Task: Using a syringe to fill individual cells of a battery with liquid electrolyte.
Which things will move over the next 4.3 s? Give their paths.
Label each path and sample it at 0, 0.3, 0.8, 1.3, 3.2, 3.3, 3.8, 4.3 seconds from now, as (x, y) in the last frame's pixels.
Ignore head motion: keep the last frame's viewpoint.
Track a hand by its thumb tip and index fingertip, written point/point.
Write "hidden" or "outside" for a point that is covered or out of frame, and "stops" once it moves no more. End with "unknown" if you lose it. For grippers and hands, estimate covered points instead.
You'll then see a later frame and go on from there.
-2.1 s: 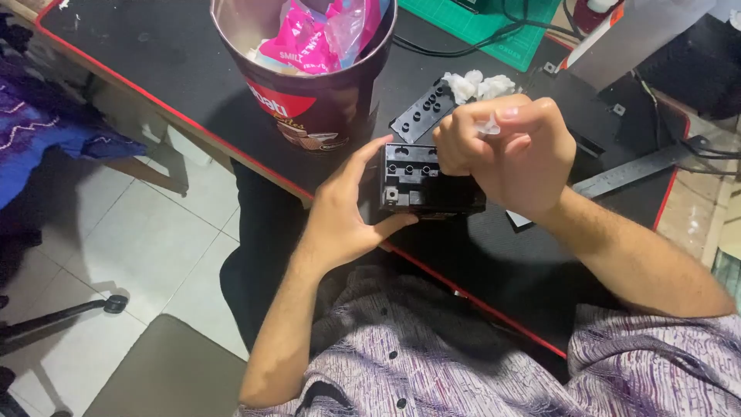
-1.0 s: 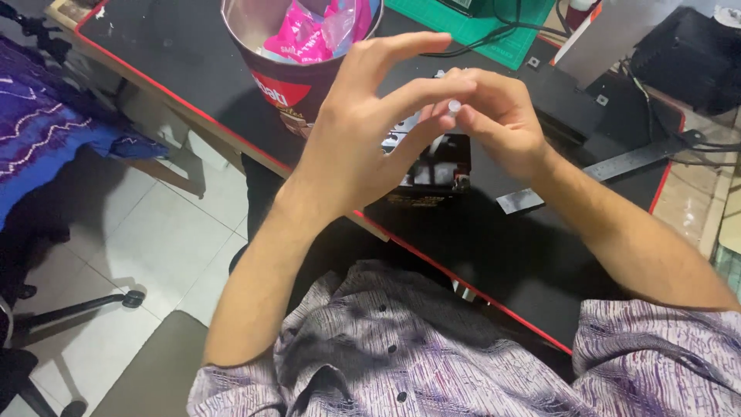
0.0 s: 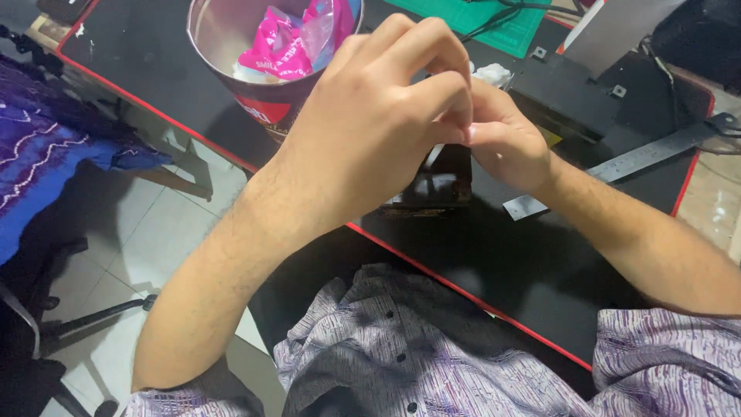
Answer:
clear plastic syringe: (440, 148) (445, 136) (439, 152) (453, 140) (453, 125) (452, 134) hidden hidden
left hand: (463, 112)/(446, 117) (477, 54)/(471, 66) (439, 113)/(443, 137) (415, 81)/(423, 119) unknown
right hand: (462, 134)/(445, 131) (459, 135)/(428, 131) (457, 136)/(451, 133) (460, 137)/(450, 122) (459, 135)/(433, 128) (458, 134)/(433, 124) (458, 130)/(439, 117) (454, 131)/(441, 133)

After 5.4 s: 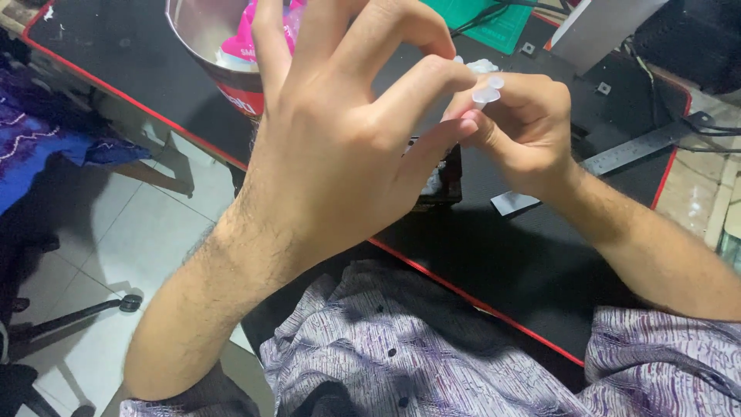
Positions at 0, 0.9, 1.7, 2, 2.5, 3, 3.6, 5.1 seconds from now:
clear plastic syringe: (479, 102) (473, 118) (468, 123) (459, 125) (458, 122) (464, 129) hidden hidden
left hand: (473, 87)/(447, 84) (466, 108)/(470, 104) (467, 104)/(464, 116) (469, 104)/(464, 113) (474, 98)/(457, 110) (436, 75)/(465, 67) (457, 61)/(459, 61) (457, 81)/(462, 119)
right hand: (462, 117)/(451, 129) (454, 132)/(444, 133) (475, 121)/(437, 119) (468, 124)/(434, 128) (467, 124)/(439, 131) (464, 126)/(438, 123) (468, 126)/(451, 106) (470, 125)/(447, 124)

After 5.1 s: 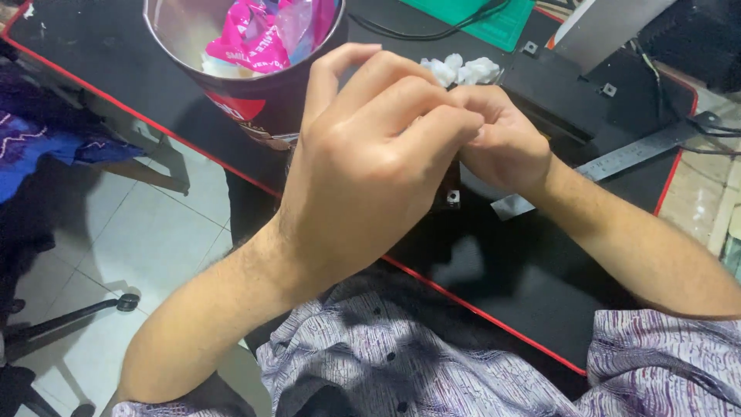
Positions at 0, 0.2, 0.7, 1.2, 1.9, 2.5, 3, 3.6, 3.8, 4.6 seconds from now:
left hand: (454, 94)/(460, 135) (457, 106)/(446, 139) (455, 107)/(458, 131) (440, 114)/(488, 103) (447, 95)/outside (430, 84)/outside (451, 56)/(535, 2) (477, 53)/(496, 70) (498, 52)/(503, 69) (486, 52)/outside
right hand: (469, 134)/(444, 131) (464, 132)/(440, 131) (468, 135)/(449, 136) (467, 137)/(439, 120) (456, 129)/(425, 94) (463, 132)/(442, 109) (456, 130)/(441, 58) (464, 132)/(442, 106) (456, 131)/(429, 88) (459, 128)/(415, 81)

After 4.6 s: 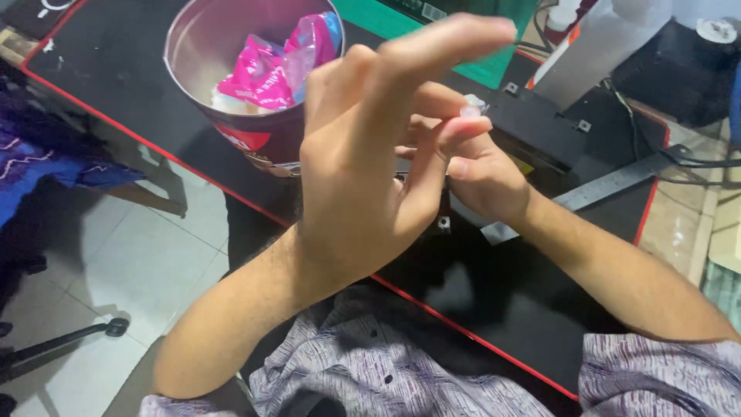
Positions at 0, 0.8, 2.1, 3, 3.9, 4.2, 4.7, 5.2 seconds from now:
left hand: (466, 104)/(504, 61) (463, 107)/(483, 87) (470, 109)/(483, 113) (458, 106)/(480, 121) (464, 118)/(479, 125) (472, 116)/(479, 112) (473, 109)/(481, 112) (466, 111)/(481, 100)
right hand: (447, 163)/(407, 119) (446, 163)/(404, 110) (446, 162)/(413, 118) (447, 163)/(421, 134) (446, 165)/(419, 155) (447, 161)/(401, 123) (445, 158)/(410, 115) (444, 162)/(404, 118)

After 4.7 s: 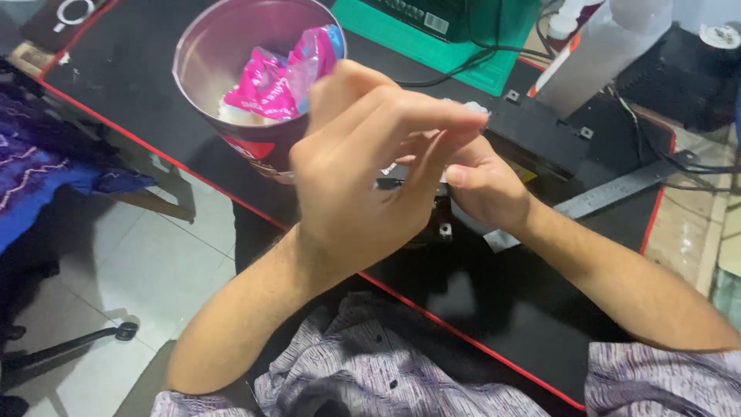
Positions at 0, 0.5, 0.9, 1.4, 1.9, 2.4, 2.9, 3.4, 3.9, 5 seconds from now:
clear plastic syringe: (445, 175) (441, 173) (444, 175) (445, 171) (439, 173) (443, 173) (449, 158) (449, 162) stops
left hand: (460, 123)/(470, 125) (457, 124)/(470, 113) (431, 126)/(464, 138) (437, 128)/(451, 129) (441, 134)/(454, 125) (430, 134)/(446, 111) (442, 154)/(449, 162) (451, 161)/(444, 167) (448, 152)/(438, 169) (441, 147)/(440, 170)
right hand: (442, 167)/(408, 125) (441, 172)/(402, 128) (443, 173)/(412, 139) (444, 173)/(410, 164) (444, 179)/(410, 161) (446, 176)/(395, 153) (445, 175)/(392, 145) (446, 181)/(420, 171) (445, 176)/(420, 162) (444, 178)/(419, 165)

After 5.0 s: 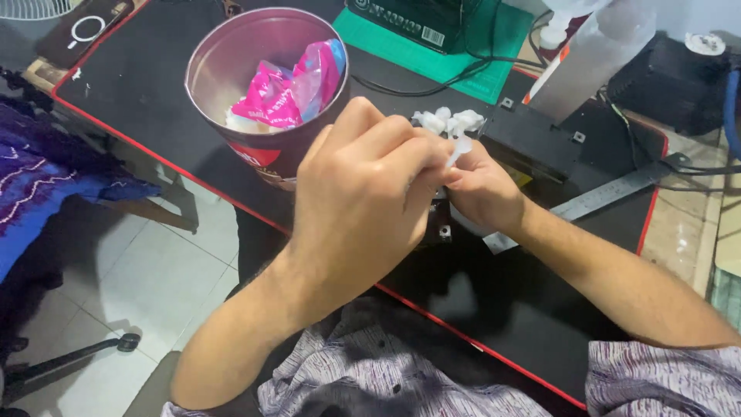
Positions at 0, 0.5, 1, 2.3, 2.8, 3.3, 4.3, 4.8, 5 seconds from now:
clear plastic syringe: (449, 163) (444, 156) (451, 158) (442, 176) (482, 147) (432, 142) (292, 210) (302, 205) (292, 205)
brown tin can with wrappers and tissues inside: (271, 98) (271, 98) (271, 98) (271, 98) (258, 99) (238, 134) (240, 155) stops
left hand: (438, 144)/(437, 166) (439, 148)/(440, 161) (435, 144)/(442, 165) (306, 163)/(169, 84) (324, 164)/(177, 99) (324, 193)/(162, 154) (324, 202)/(162, 177) (325, 201)/(161, 173) (328, 198)/(162, 179)
right hand: (442, 178)/(417, 166) (442, 174)/(413, 174) (447, 177)/(412, 168) (437, 185)/(429, 206) (513, 173)/(469, 185) (416, 161)/(469, 146) unknown

